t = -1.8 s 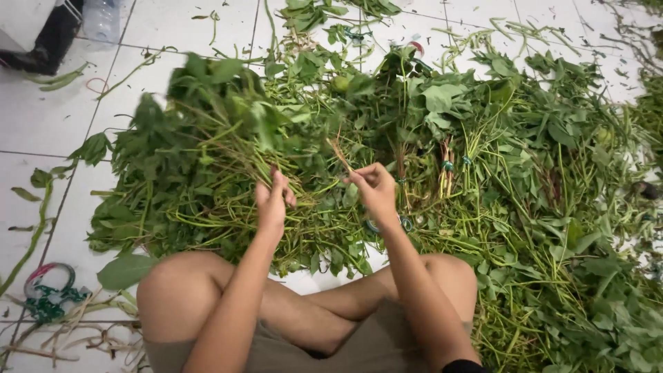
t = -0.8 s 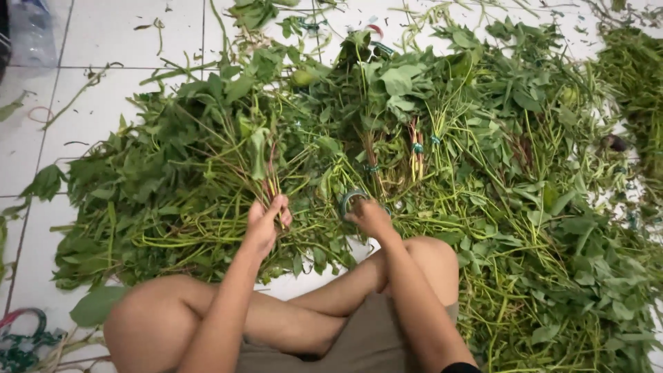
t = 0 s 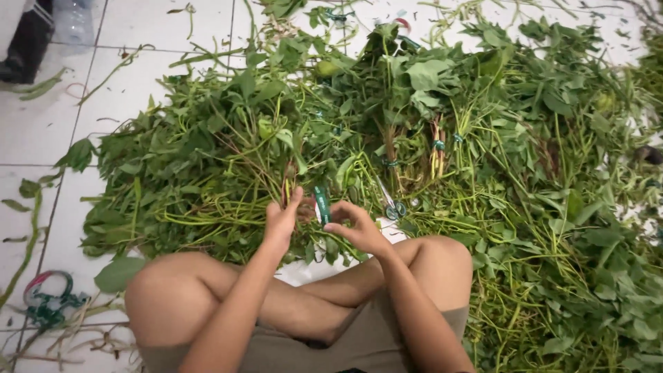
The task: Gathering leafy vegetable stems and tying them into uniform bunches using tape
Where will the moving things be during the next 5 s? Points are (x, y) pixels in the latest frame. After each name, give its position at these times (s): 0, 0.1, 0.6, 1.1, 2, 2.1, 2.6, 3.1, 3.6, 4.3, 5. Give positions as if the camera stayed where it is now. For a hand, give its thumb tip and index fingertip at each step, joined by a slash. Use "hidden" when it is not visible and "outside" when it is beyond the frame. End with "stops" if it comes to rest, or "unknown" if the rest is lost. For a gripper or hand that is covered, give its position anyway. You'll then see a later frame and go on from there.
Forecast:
leafy bunch with reddish stems: (276, 140) (272, 141) (273, 146) (276, 148) (281, 146) (284, 144) (297, 145) (304, 147) (325, 150) (335, 156) (333, 155)
green tape roll: (322, 206) (316, 211) (321, 211) (322, 218) (320, 222) (321, 221) (318, 232) (319, 236) (318, 239) (312, 229) (307, 225)
left hand: (300, 187)/(305, 200) (302, 188)/(303, 199) (310, 192)/(311, 202) (304, 195)/(310, 200) (326, 223)/(310, 211) (327, 221)/(311, 207) (310, 222)/(304, 216) (314, 228)/(298, 218) (316, 234)/(309, 224) (308, 229)/(299, 202) (291, 201)/(297, 207)
right hand: (323, 229)/(327, 217) (318, 232)/(320, 218) (333, 219)/(324, 199) (336, 208)/(333, 199) (330, 214)/(333, 214) (332, 213)/(334, 214) (352, 215)/(351, 217) (331, 225)/(328, 225) (314, 223)/(312, 220) (311, 207)/(308, 209) (308, 216)/(299, 207)

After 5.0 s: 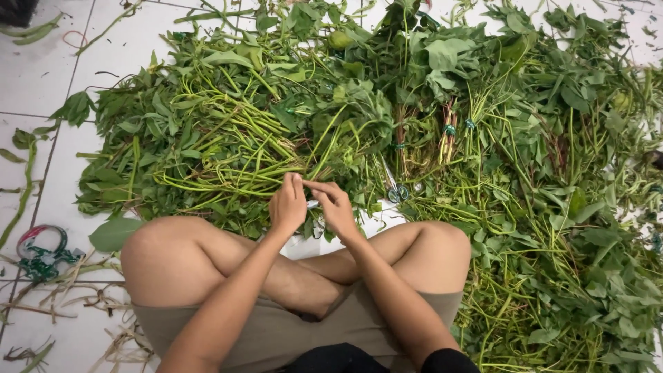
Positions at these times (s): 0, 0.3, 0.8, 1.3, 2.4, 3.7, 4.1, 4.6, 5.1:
leafy bunch with reddish stems: (344, 133) (339, 133) (333, 129) (331, 126) (345, 132) (342, 119) (331, 120) (327, 127) (334, 130)
green tape roll: (312, 201) (310, 191) (310, 198) (308, 193) (290, 171) (294, 157) (331, 179) (319, 200) (320, 205)
left hand: (297, 176)/(302, 183) (289, 174)/(291, 176) (287, 169)/(285, 171) (287, 167)/(283, 169) (302, 179)/(299, 179) (314, 182)/(300, 175) (301, 168)/(304, 177) (313, 184)/(294, 179) (313, 187)/(296, 177)
right hand: (313, 193)/(305, 182) (331, 195)/(323, 189) (322, 203)/(328, 189) (319, 209)/(314, 209) (314, 195)/(315, 188) (308, 167)/(309, 150) (339, 201)/(336, 190) (327, 225)/(325, 208) (401, 199)/(411, 200)

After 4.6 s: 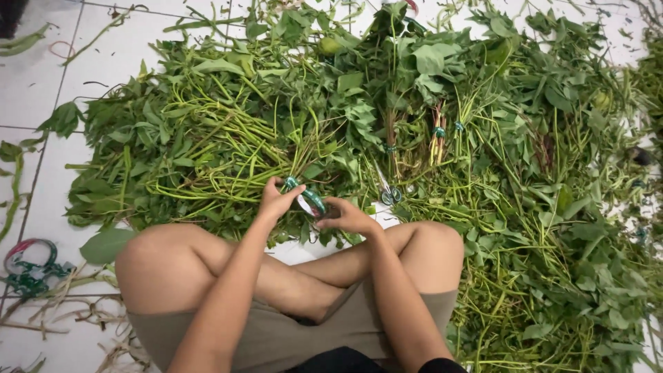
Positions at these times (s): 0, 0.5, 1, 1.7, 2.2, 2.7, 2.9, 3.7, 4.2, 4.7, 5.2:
leafy bunch with reddish stems: (316, 130) (323, 133) (327, 132) (322, 131) (322, 129) (318, 130) (316, 130) (321, 128) (308, 121) (334, 121) (360, 95)
green tape roll: (311, 202) (311, 208) (309, 211) (306, 212) (307, 214) (307, 216) (308, 216) (312, 214) (397, 184) (399, 190) (399, 190)
small scissors: (387, 190) (389, 188) (413, 202) (340, 192) (325, 190) (354, 186) (393, 180) (375, 204) stops
left hand: (304, 187)/(285, 182) (304, 189)/(287, 180) (310, 196)/(291, 181) (311, 203)/(289, 183) (312, 203)/(289, 183) (313, 204)/(290, 180) (313, 202)/(289, 180) (315, 201)/(290, 182) (298, 175)/(287, 177) (326, 196)/(318, 186) (341, 243)/(331, 210)
right hand: (319, 227)/(317, 210) (392, 199)/(402, 199) (417, 206)/(429, 209) (350, 203)/(355, 195) (335, 199)/(341, 192) (371, 194)/(374, 190) (401, 191)/(404, 184) (311, 224)/(320, 216) (382, 191)/(391, 190) (315, 190)/(318, 192) (350, 161)/(358, 150)

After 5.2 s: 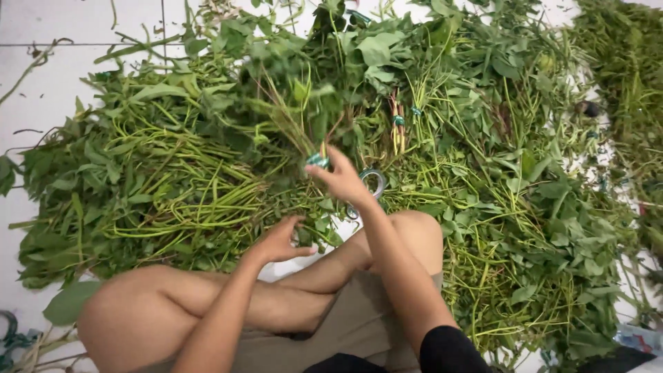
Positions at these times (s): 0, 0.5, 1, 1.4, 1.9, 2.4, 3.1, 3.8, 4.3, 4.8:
leafy bunch with reddish stems: (295, 104) (412, 28) (375, 68) stops
bunch of bright green stems: hidden hidden hidden hidden hidden hidden (315, 127) (288, 163) (282, 165) (290, 161)
left hand: (316, 251)/(302, 219) (312, 255)/(303, 222) (242, 203)/(229, 192) (233, 203)/(228, 198) (194, 176)/(195, 171) (290, 221)/(292, 222) (239, 193)/(229, 187) (201, 172)/(197, 159) (274, 209)/(280, 208) (264, 197)/(269, 182)
right hand: (306, 168)/(314, 154) (396, 93)/(414, 88) (308, 169)/(325, 151) (283, 222)/(282, 208) (285, 217)/(284, 204) (290, 184)/(273, 198) (331, 152)/(327, 141) (296, 193)/(285, 187) (284, 187)/(281, 197) (289, 179)/(289, 187)

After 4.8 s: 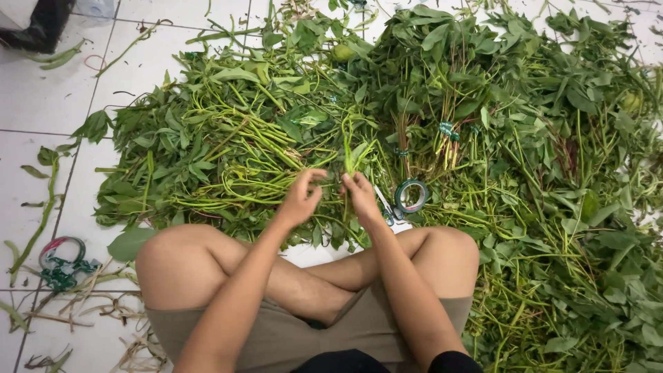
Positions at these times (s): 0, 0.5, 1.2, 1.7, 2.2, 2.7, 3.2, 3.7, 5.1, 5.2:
bunch of bright green stems: (349, 157) (351, 159) (351, 159) (352, 162) (364, 161) (359, 155) (366, 151) (408, 144) (362, 154) (362, 154)
left hand: (319, 186)/(325, 173) (293, 166)/(282, 158) (286, 157)/(276, 140) (335, 202)/(334, 188) (295, 168)/(286, 162) (335, 192)/(337, 181) (330, 184)/(320, 175) (301, 169)/(290, 168) (276, 173)/(277, 172) (276, 159)/(278, 157)
right hand: (345, 174)/(343, 182) (349, 172)/(340, 174) (345, 175)/(336, 175) (339, 172)/(333, 181) (360, 166)/(356, 180) (359, 164)/(353, 178) (365, 164)/(364, 179) (409, 155)/(399, 166) (354, 168)/(357, 174) (353, 169)/(356, 174)

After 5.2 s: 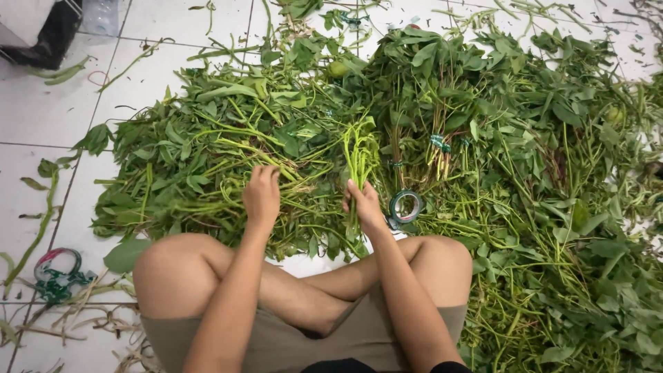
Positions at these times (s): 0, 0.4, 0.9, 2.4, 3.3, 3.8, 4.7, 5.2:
bunch of bright green stems: (358, 166) (346, 169) (339, 173) (362, 157) (361, 160) (379, 170) (385, 152) (385, 160)
left hand: (274, 172)/(276, 170) (351, 206)/(357, 203) (341, 217)/(336, 209) (312, 186)/(300, 180) (271, 154)/(278, 158) (247, 166)/(245, 168) (267, 155)/(276, 148) (323, 183)/(326, 173)
right hand: (350, 181)/(353, 186) (349, 176)/(342, 189) (336, 189)/(340, 190) (366, 185)/(365, 179) (358, 184)/(361, 180) (370, 179)/(371, 181) (387, 186)/(380, 179) (371, 175)/(369, 178)

